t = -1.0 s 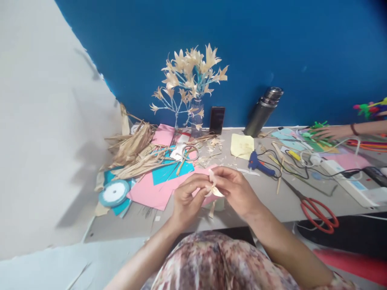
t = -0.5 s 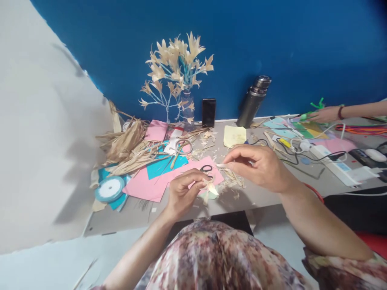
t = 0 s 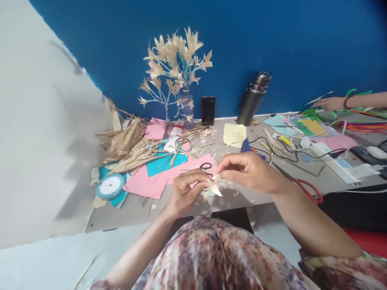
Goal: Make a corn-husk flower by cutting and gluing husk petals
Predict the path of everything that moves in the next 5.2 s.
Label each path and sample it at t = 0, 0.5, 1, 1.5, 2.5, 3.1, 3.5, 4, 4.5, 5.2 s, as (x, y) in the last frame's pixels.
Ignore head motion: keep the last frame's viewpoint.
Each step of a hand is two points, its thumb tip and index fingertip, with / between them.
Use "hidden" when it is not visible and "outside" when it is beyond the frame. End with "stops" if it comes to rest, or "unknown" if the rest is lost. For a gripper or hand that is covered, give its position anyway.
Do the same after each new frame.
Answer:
small cream corn-husk flower: (213, 186) (209, 183) (208, 184) (206, 188) (211, 186) (211, 188) (212, 188) (212, 188) (202, 175) (205, 174)
left hand: (212, 183)/(213, 187) (206, 180)/(208, 181) (206, 181)/(207, 183) (205, 186)/(205, 190) (210, 184)/(211, 188) (211, 186)/(211, 189) (214, 192)/(212, 197) (213, 189)/(214, 195) (205, 177)/(206, 182) (207, 179)/(208, 182)
right hand: (220, 174)/(219, 178) (218, 172)/(216, 175) (212, 178)/(212, 182) (210, 181)/(208, 185) (215, 170)/(217, 175) (213, 179)/(214, 184) (214, 184)/(217, 188) (215, 182)/(218, 186) (212, 177)/(212, 182) (212, 171)/(208, 167)

